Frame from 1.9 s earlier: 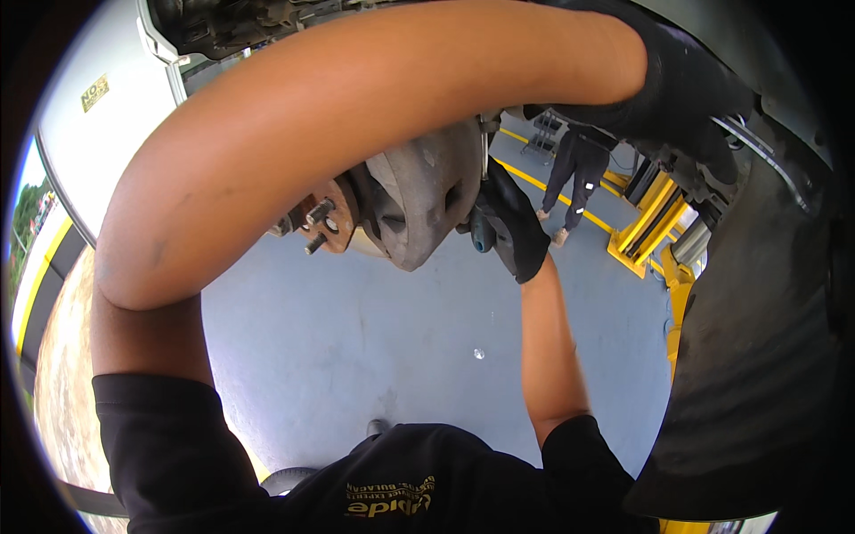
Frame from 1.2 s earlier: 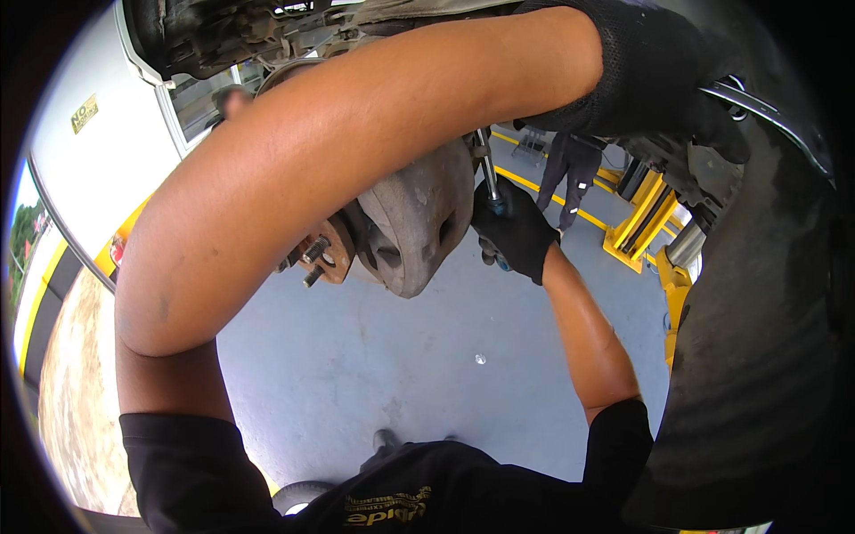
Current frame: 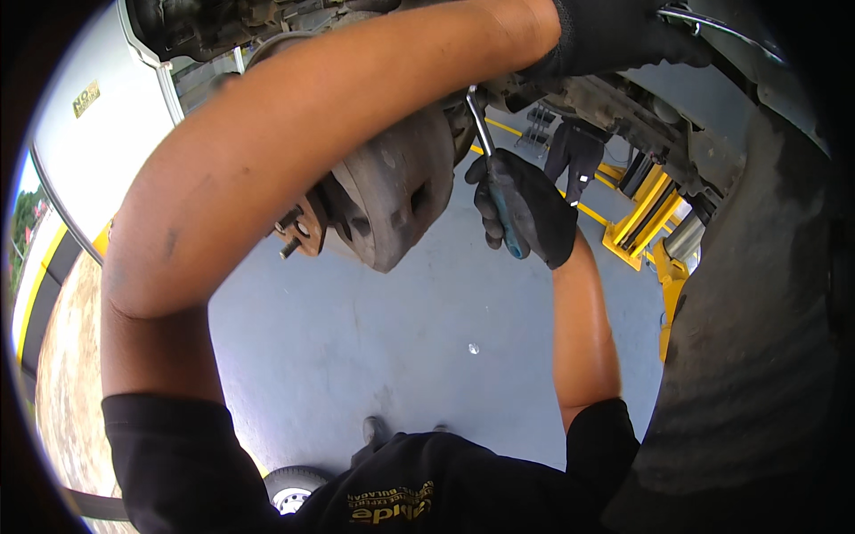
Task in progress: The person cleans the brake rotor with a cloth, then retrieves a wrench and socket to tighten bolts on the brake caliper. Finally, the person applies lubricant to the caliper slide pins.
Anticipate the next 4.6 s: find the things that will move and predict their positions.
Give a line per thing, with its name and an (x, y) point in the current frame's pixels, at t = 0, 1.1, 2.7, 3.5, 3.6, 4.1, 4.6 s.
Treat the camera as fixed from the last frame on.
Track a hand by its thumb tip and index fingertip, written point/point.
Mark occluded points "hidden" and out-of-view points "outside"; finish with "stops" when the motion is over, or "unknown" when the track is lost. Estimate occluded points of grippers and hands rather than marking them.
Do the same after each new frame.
ratchet with dark teal grip: (492, 167) (519, 184) hidden (471, 216) (465, 252) (444, 361) (434, 409)
large combination wrench: (701, 21) hidden (619, 36) (599, 12) (620, 1) (249, 132) (171, 221)
small combination wrench: (675, 16) hidden (585, 10) outside outside (247, 155) (176, 253)
left hand: (707, 55)/(660, 22) (680, 39)/(646, 6) (665, 59)/(634, 18) (661, 38)/(626, 1) (655, 26)/outside (638, 53)/(610, 23) (171, 225)/(187, 232)
right hand: (498, 156)/(477, 182) (516, 154)/(509, 212) (473, 153)/(468, 197) (490, 140)/(464, 184) (477, 136)/(444, 167) (516, 187)/(492, 195) (426, 413)/(428, 427)

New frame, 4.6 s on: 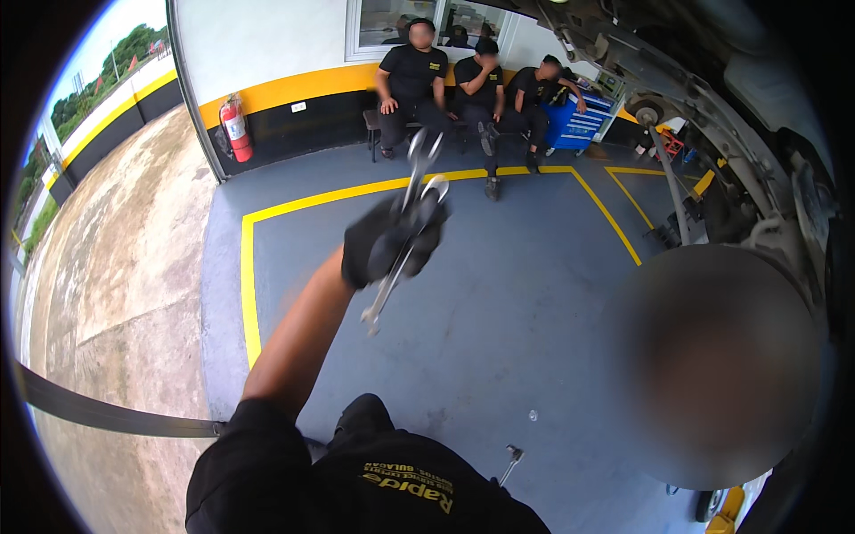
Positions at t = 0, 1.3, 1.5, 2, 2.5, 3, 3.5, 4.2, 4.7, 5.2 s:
ratchet with dark teal grip: (506, 475) (444, 157) (484, 151) (583, 178) (622, 157) (639, 144) (626, 121) (606, 121) stops
large combination wrench: (409, 207) (439, 138) (487, 147) (579, 178) (619, 158) (636, 144) (626, 123) (608, 123) hidden hidden
small combination wrench: (398, 262) (431, 136) (478, 133) (550, 140) (580, 134) (592, 110) (588, 116) (596, 120) stops
chrome socket: (512, 450) (435, 145) (474, 141) (581, 176) (617, 154) (634, 141) (616, 117) hidden hidden hidden
left hand: (417, 222)/(426, 237) (428, 137)/(433, 138) (491, 142)/(498, 136) (551, 140)/(551, 144) (585, 134)/(585, 137) (591, 111)/(589, 112) (590, 117)/(590, 120) (599, 122)/(600, 123) stops
right hand: (497, 475)/(492, 488) (440, 157)/(433, 165) (483, 152)/(476, 154) (579, 176)/(576, 180) (619, 157)/(619, 160) (636, 143)/(635, 146) (627, 122)/(625, 125) (609, 122)/(607, 124) stops

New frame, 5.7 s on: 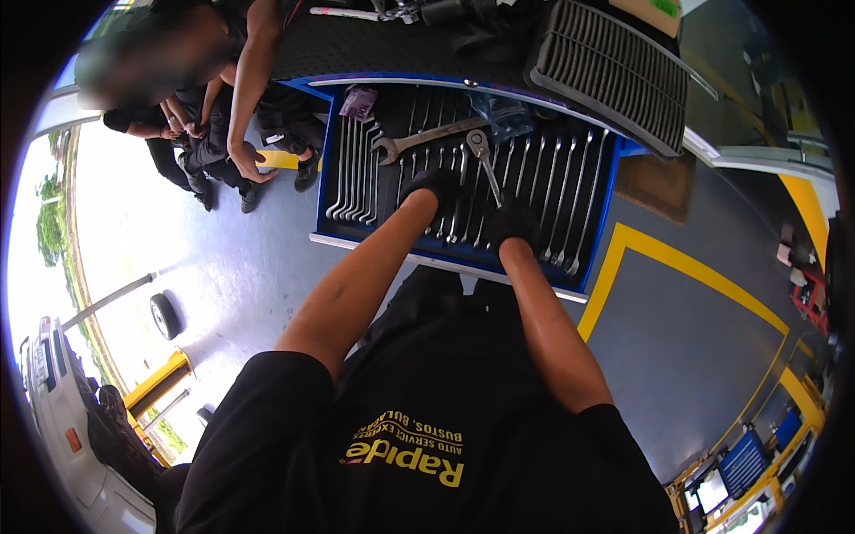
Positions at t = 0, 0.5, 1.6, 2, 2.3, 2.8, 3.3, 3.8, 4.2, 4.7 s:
ratchet with dark teal grip: (494, 190) (516, 206) (523, 216) (402, 256) (396, 258) (417, 174) (393, 197) stops
chrome socket: hidden hidden (482, 155) (357, 225) (354, 232) (313, 203) hidden hidden hidden hidden
blue drawer of sockets: hidden hidden (447, 116) (431, 174) (431, 174) (431, 174) (431, 174) (431, 174) (431, 174) (445, 155)
white paint marker with pink tip: (345, 13) (345, 13) (345, 13) (345, 13) (345, 13) (345, 13) (345, 13) (345, 13) (348, 8) (301, 78)
left hand: (464, 194)/(456, 184) (478, 176)/(465, 160) (381, 126)/(401, 135) (355, 232)/(374, 208) (353, 246)/(363, 215) (321, 208)/(315, 195) (328, 213)/(323, 200) (319, 193)/(315, 193) (363, 28)/(376, 11) (309, 96)/(311, 80)
right hand: (485, 203)/(503, 194) (503, 227)/(511, 229) (509, 228)/(506, 216) (374, 238)/(389, 247) (358, 225)/(363, 247) (451, 119)/(442, 122) (420, 164)/(429, 167) (446, 155)/(467, 175) (405, 190)/(419, 174) (391, 145)/(398, 135)

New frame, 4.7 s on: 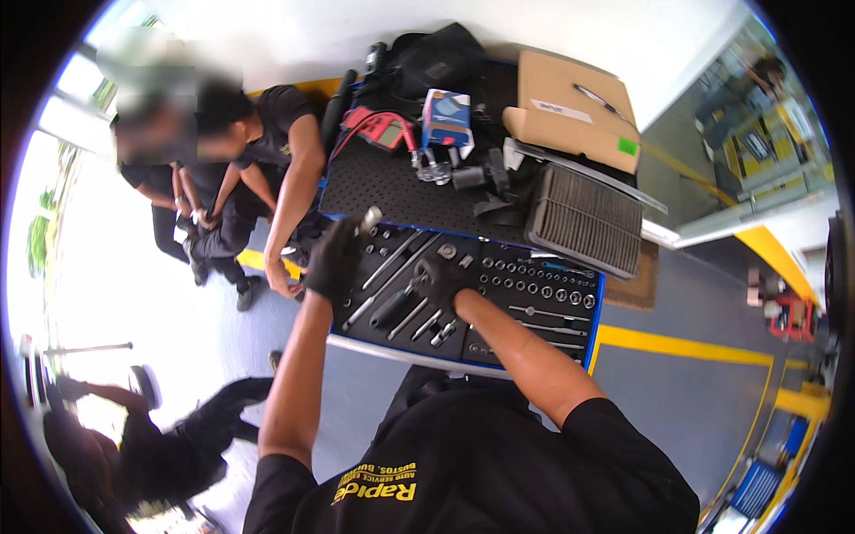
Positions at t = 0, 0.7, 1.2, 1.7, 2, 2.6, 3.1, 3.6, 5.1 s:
white paint marker with pink tip: (362, 227) (322, 412) (150, 377) (124, 402) (111, 371) (109, 339) (95, 372) (97, 395) (93, 478)
left hand: (361, 240)/(363, 227) (340, 412)/(342, 401) (207, 440)/(212, 426) (144, 414)/(150, 408) (122, 384)/(128, 382) (118, 349)/(119, 347) (101, 378)/(103, 375) (101, 395)/(104, 393) (122, 417)/(125, 416)
right hand: (416, 285)/(421, 277) (323, 406)/(319, 403) (178, 392)/(179, 398) (132, 403)/(136, 403) (114, 378)/(118, 379) (114, 343)/(115, 342) (99, 376)/(100, 373) (101, 398)/(102, 394) (95, 480)/(97, 480)

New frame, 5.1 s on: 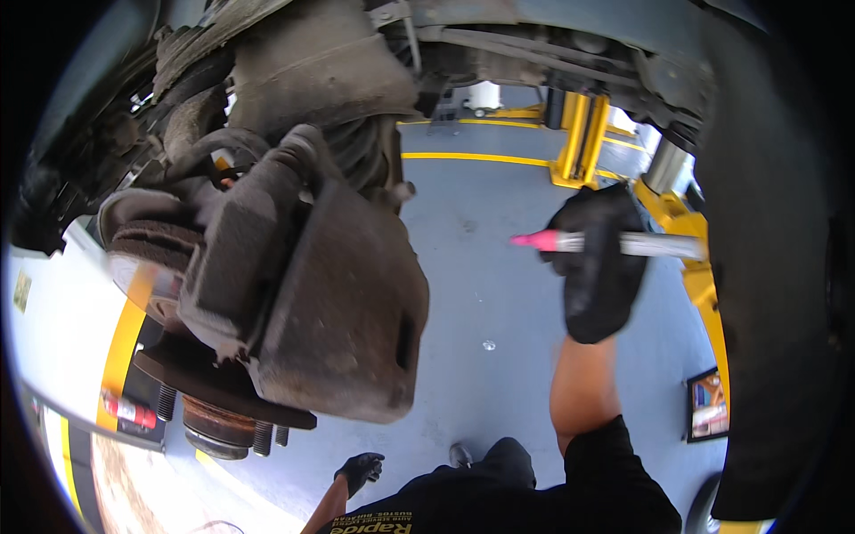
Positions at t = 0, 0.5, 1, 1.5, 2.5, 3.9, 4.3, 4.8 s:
white paint marker with pink tip: (608, 243) (414, 10) (379, 25) (409, 41) (411, 38) (515, 137) (498, 265) (487, 258)
left hand: (381, 462)/(385, 459) (404, 453)/(410, 450) (416, 475)/(414, 476) (420, 465)/(421, 468) (415, 462)/(420, 465) (408, 502)/(416, 502) (363, 506)/(368, 505) (386, 516)/(391, 515)
right hand: (583, 205)/(575, 226) (363, 11)/(349, 30) (298, 63)/(268, 29) (329, 88)/(303, 46) (341, 76)/(311, 25) (449, 130)/(432, 126) (511, 265)/(494, 269) (459, 250)/(433, 246)

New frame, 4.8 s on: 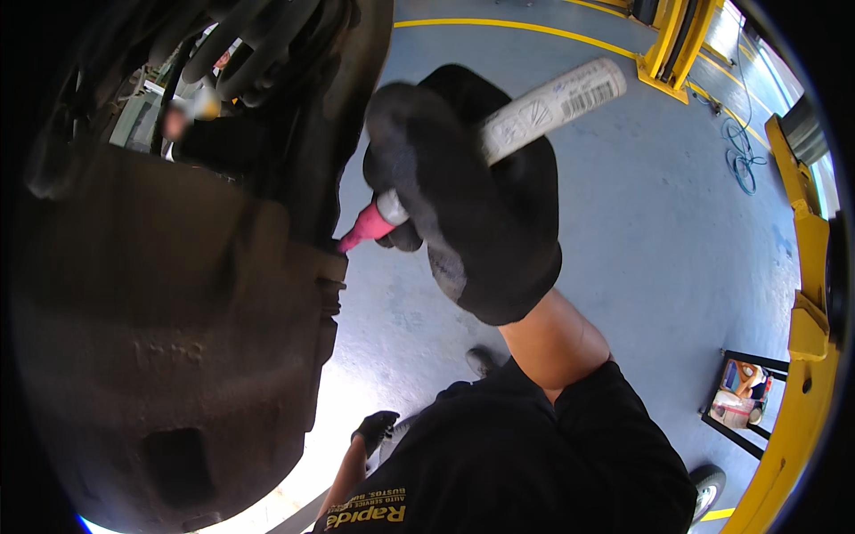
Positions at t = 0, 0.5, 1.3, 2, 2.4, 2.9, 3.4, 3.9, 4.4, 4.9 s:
white paint marker with pink tip: (481, 147) (427, 123) (440, 119) (423, 124) (427, 127) (478, 144) (466, 140) (453, 121) (460, 141) (479, 286)
right hand: (392, 130)/(362, 120) (367, 94)/(337, 96) (359, 108)/(322, 97) (371, 103)/(331, 104) (366, 102)/(324, 99) (351, 163)/(336, 112) (347, 161)/(329, 117) (358, 105)/(339, 93) (372, 103)/(355, 104) (489, 274)/(481, 268)

